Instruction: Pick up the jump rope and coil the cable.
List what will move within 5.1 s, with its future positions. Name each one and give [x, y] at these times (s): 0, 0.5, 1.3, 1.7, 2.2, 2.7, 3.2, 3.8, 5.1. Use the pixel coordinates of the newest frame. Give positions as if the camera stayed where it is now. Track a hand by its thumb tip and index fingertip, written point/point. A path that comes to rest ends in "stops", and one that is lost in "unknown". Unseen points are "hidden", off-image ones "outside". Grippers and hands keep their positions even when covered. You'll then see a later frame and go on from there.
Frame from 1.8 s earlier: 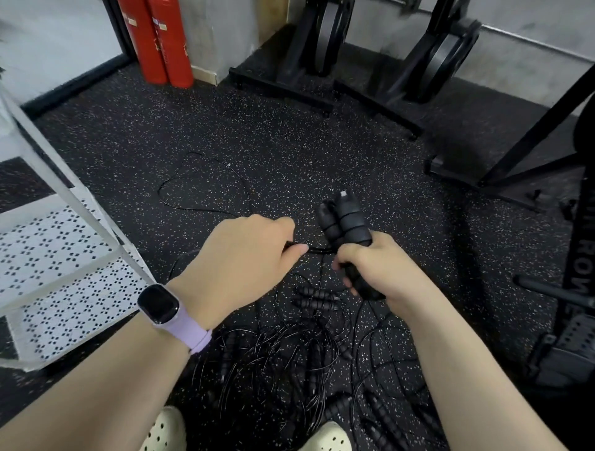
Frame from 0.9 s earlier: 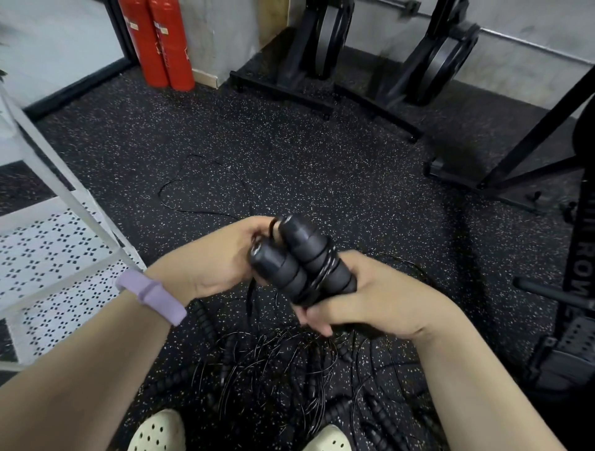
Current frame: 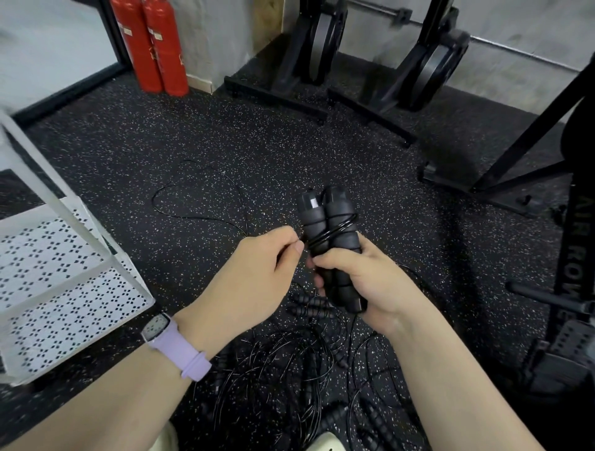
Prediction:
black jump rope with foam handles: [333, 242] [387, 223] [260, 330] [322, 256] [325, 247] [348, 232] [303, 238] [310, 238] [342, 264]
left hand: [299, 242]/[295, 264] [269, 226]/[246, 275] [244, 190]/[217, 235] [265, 240]/[261, 257] [276, 227]/[266, 257] [307, 226]/[283, 261] [327, 238]/[295, 288] [308, 208]/[293, 253] [258, 200]/[231, 232]
right hand: [311, 262]/[310, 245] [360, 238]/[369, 224] [274, 364]/[258, 351] [316, 294]/[311, 282] [311, 274]/[306, 247] [326, 249]/[320, 232] [302, 272]/[324, 213] [322, 235]/[264, 275] [344, 282]/[343, 251]

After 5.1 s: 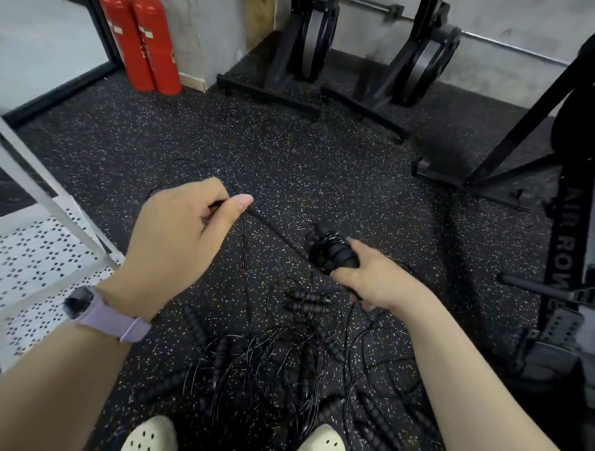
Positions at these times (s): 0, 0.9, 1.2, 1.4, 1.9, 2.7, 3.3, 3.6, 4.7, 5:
black jump rope with foam handles: [333, 255] [294, 249] [288, 250] [256, 280] [326, 221] [426, 193] [359, 262] [275, 324] [321, 183] [340, 202]
left hand: [247, 192]/[221, 224] [256, 245]/[248, 249] [270, 244]/[252, 246] [264, 237]/[249, 253] [279, 221]/[257, 263] [267, 237]/[232, 263] [187, 209]/[165, 229] [101, 143]/[81, 189] [194, 212]/[168, 246] [230, 217]/[194, 259]
right hand: [336, 273]/[335, 244] [302, 293]/[282, 281] [294, 301]/[271, 290] [276, 331]/[257, 327] [325, 245]/[326, 217] [407, 216]/[416, 198] [377, 282]/[369, 263] [306, 334]/[279, 299] [305, 216]/[299, 198] [329, 214]/[326, 212]

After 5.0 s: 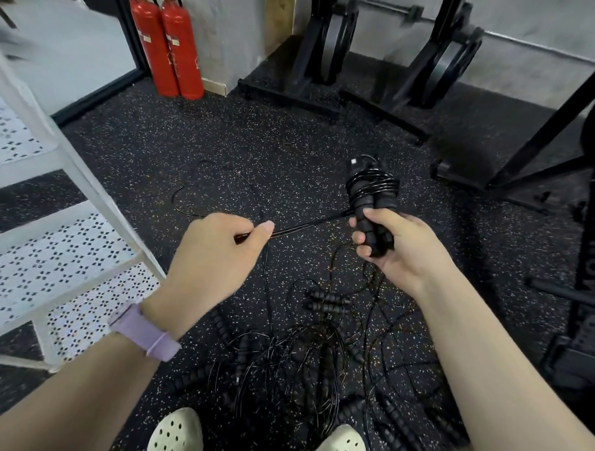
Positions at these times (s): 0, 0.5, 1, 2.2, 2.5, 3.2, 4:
black jump rope with foam handles: [374, 203] [329, 245] [265, 324] [342, 217] [322, 277] [313, 252] [312, 228]
left hand: [270, 217]/[237, 256] [302, 250]/[252, 282] [294, 239]/[248, 263] [299, 249]/[281, 256] [318, 284]/[303, 278] [304, 274]/[304, 253] [288, 245]/[292, 262]
right hand: [361, 215]/[357, 212] [333, 265]/[343, 256] [293, 349]/[296, 323] [339, 237]/[336, 228] [320, 296]/[316, 292] [334, 280]/[316, 271] [322, 227]/[295, 232]

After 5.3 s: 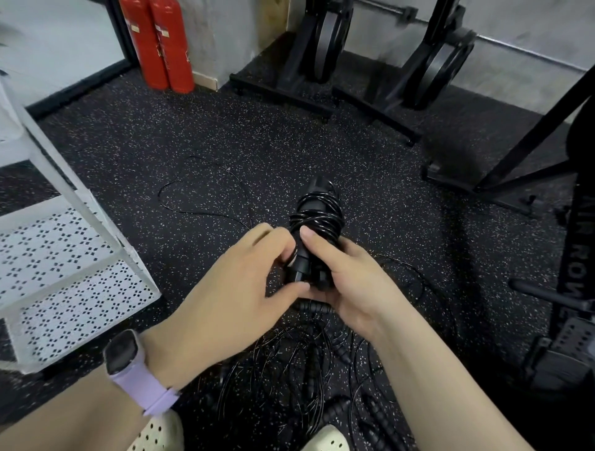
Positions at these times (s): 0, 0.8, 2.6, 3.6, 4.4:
black jump rope with foam handles: [316, 228] [338, 226] [319, 204] [283, 202] [259, 202]
left hand: [311, 284]/[289, 270] [299, 267]/[301, 267] [288, 226]/[293, 213] [246, 186]/[258, 177] [234, 179]/[254, 201]
right hand: [299, 232]/[294, 237] [317, 223]/[310, 233] [303, 198]/[288, 208] [273, 208]/[272, 210] [256, 213]/[258, 205]

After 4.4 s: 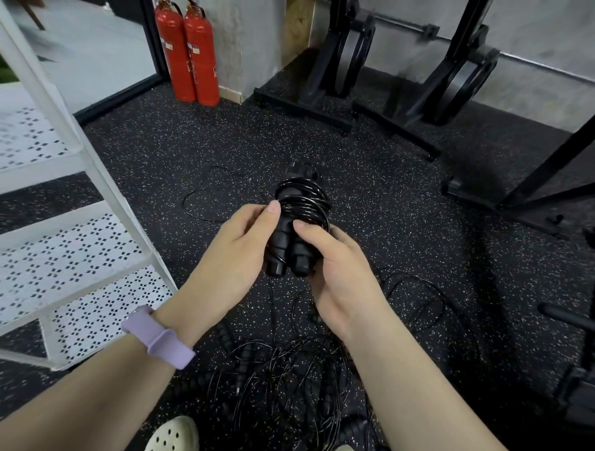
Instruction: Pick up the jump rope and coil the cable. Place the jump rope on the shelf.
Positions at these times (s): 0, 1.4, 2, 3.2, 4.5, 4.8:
black jump rope with foam handles: [297, 219] outside outside outside stops
left hand: [278, 196]/[292, 217] outside outside outside [254, 268]/[253, 280] [195, 292]/[195, 309]
right hand: [293, 228]/[293, 220] outside outside outside [303, 273]/[311, 303] [265, 308]/[264, 307]

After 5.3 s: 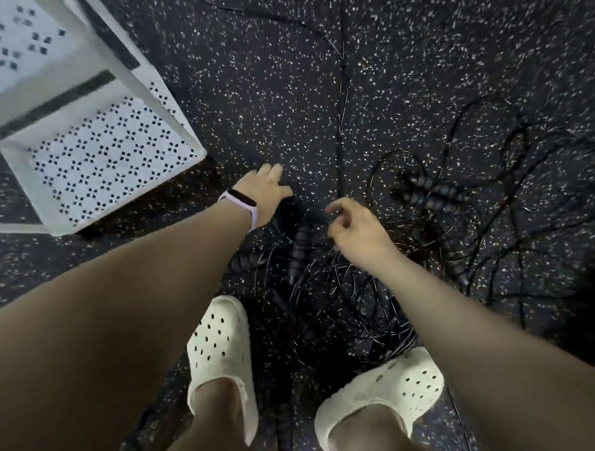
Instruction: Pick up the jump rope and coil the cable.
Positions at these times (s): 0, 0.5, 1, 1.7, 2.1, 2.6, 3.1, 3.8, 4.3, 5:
black jump rope with foam handles: [284, 212] [270, 165] outside hidden hidden hidden hidden hidden hidden hidden
left hand: [259, 204]/[291, 186] [267, 170]/[259, 153] outside unknown
right hand: [334, 222]/[324, 213] [372, 243]/[348, 236] [477, 122]/[456, 148] unknown

